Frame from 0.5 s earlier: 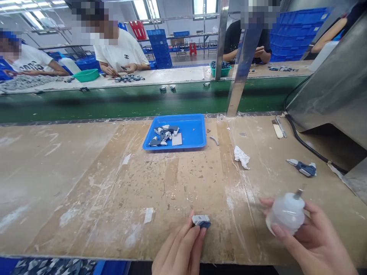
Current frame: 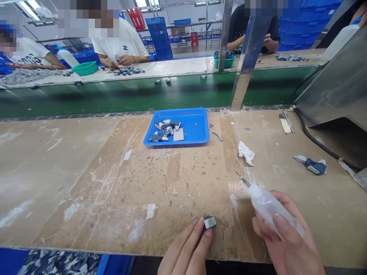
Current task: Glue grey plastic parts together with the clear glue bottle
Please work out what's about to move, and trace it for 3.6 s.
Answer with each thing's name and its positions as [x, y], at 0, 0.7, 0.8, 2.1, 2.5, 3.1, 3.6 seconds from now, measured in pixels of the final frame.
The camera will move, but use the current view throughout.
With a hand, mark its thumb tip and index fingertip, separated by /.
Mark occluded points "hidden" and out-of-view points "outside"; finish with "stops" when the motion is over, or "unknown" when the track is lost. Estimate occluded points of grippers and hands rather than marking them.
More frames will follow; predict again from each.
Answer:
dark and light grey plastic part: [209, 223] [211, 227] [211, 227] hidden hidden [220, 230] [220, 230]
clear glue bottle: [272, 210] [271, 234] [267, 230] [290, 229] [293, 232] [290, 231] [290, 234]
left hand: [194, 237]/[211, 232] [201, 236]/[212, 240] [202, 237]/[212, 242] unknown
right hand: [271, 213]/[264, 200] [265, 236]/[256, 220] [257, 235]/[250, 222] [285, 225]/[272, 214] [278, 227]/[270, 217] [270, 224]/[263, 221] [260, 225]/[260, 227]

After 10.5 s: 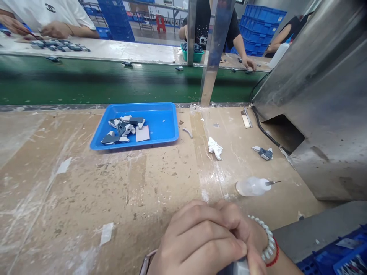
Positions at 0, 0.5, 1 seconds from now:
right hand: outside/[228, 251] outside/[215, 245] outside/[214, 250]

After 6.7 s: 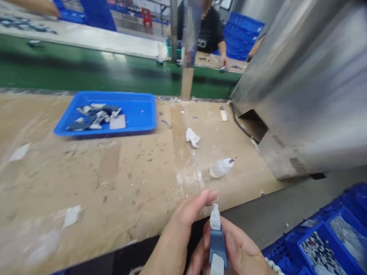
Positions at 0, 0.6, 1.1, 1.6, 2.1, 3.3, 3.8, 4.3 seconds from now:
dark and light grey plastic part: [217, 241] [202, 258] [210, 244] [196, 231] [182, 226] [164, 203] hidden hidden
clear glue bottle: [221, 167] [221, 167] [221, 167] [221, 167] [221, 167] [219, 182] [213, 184] [204, 191]
left hand: [209, 239]/[211, 198] outside/[209, 223] outside/[195, 213] [180, 229]/[187, 216] [169, 218]/[179, 212] [153, 216]/[163, 210] unknown
right hand: [228, 238]/[202, 248] [207, 245]/[187, 271] [204, 274]/[194, 251] [194, 232]/[191, 216] [176, 241]/[177, 220] [219, 192]/[223, 175] [215, 183]/[214, 182] [204, 199]/[208, 190]

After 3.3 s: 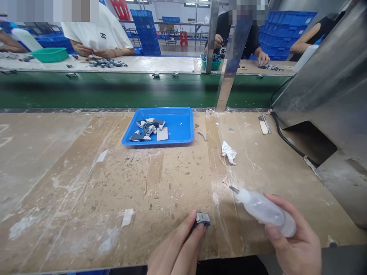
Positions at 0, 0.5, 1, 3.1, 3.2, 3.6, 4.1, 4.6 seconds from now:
dark and light grey plastic part: [202, 220] hidden hidden hidden [210, 237] [209, 235] stops
clear glue bottle: [268, 212] [266, 217] [257, 225] [273, 221] [272, 221] [268, 221] [265, 227] [266, 232]
right hand: [265, 223]/[268, 201] [264, 213]/[259, 209] [251, 232]/[252, 218] [271, 216]/[263, 212] [267, 215]/[261, 211] [250, 223]/[251, 215] [248, 231]/[250, 218] [252, 228]/[250, 218]

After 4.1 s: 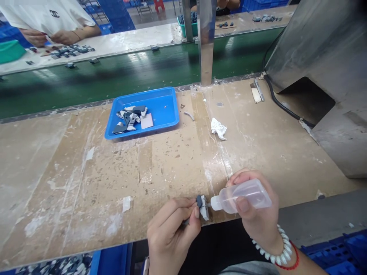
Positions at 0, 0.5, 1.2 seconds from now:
clear glue bottle: [242, 197] [243, 198] [264, 173]
left hand: [195, 208]/[198, 221] [194, 207]/[197, 220] [195, 212]/[200, 201]
right hand: [232, 201]/[236, 189] [235, 198]/[236, 189] [269, 177]/[276, 166]

